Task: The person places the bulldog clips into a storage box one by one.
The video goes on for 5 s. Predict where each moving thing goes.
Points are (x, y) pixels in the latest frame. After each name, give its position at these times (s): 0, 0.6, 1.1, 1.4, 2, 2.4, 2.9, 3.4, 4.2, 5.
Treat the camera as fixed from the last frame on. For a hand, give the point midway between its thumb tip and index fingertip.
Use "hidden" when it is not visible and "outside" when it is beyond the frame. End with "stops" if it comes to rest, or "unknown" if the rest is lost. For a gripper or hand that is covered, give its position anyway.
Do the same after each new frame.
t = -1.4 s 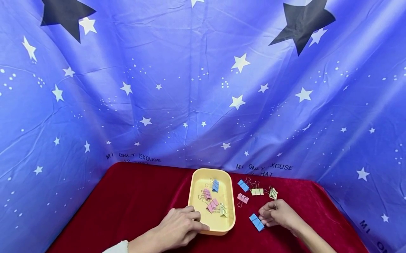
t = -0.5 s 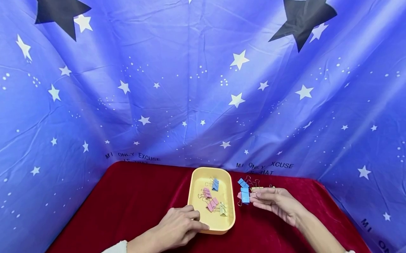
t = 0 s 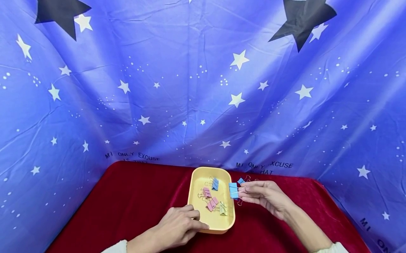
blue bulldog clip: (233, 190) (220, 205) (202, 215) stops
pink bulldog clip: (241, 196) (241, 196) (241, 196) (241, 196) (241, 196) (241, 196) (240, 196) (244, 201) (248, 190) (229, 177)
right hand: (248, 188) (239, 191) (246, 191) (251, 193) (248, 201) (244, 197) (245, 197) (252, 200) (257, 197) (239, 184)

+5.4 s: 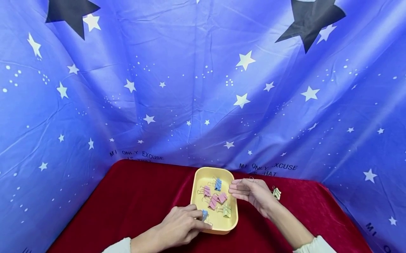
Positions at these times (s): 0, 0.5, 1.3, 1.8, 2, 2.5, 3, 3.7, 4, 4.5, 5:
right hand: (240, 182) (252, 184) (271, 185) (279, 186) (287, 188) (289, 191) (284, 186) (279, 186) (282, 189) (287, 197) (287, 197)

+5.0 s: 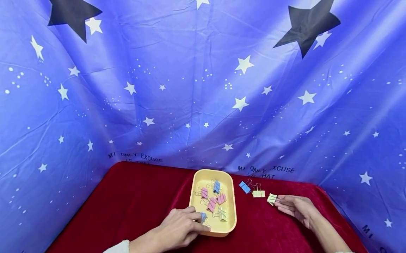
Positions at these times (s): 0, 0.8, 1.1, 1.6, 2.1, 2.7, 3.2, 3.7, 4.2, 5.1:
pale yellow bulldog clip: (272, 200) (253, 188) (240, 187) (227, 189) (222, 201) stops
right hand: (285, 199) (265, 187) (251, 186) (239, 188) (241, 189) (254, 185) (268, 185) (273, 186) (269, 182) (270, 192)

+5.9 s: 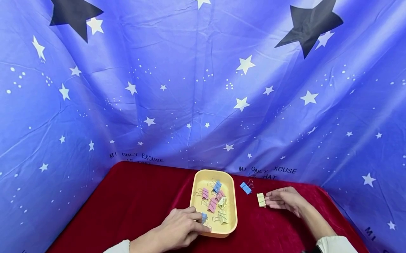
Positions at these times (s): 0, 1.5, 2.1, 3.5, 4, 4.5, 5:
pale yellow bulldog clip: (261, 200) (239, 185) (225, 199) (216, 222) stops
right hand: (274, 197) (254, 185) (239, 198) (256, 188) (261, 184) (262, 184) (261, 181)

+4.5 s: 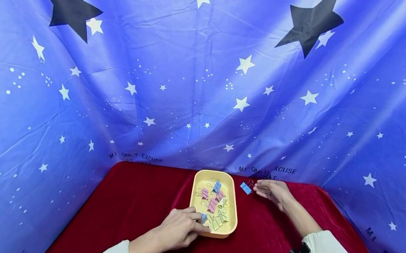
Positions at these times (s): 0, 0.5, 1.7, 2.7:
blue bulldog clip: (246, 188) (246, 188) (246, 188) (242, 174)
right hand: (263, 184) (261, 181) (257, 182) (255, 172)

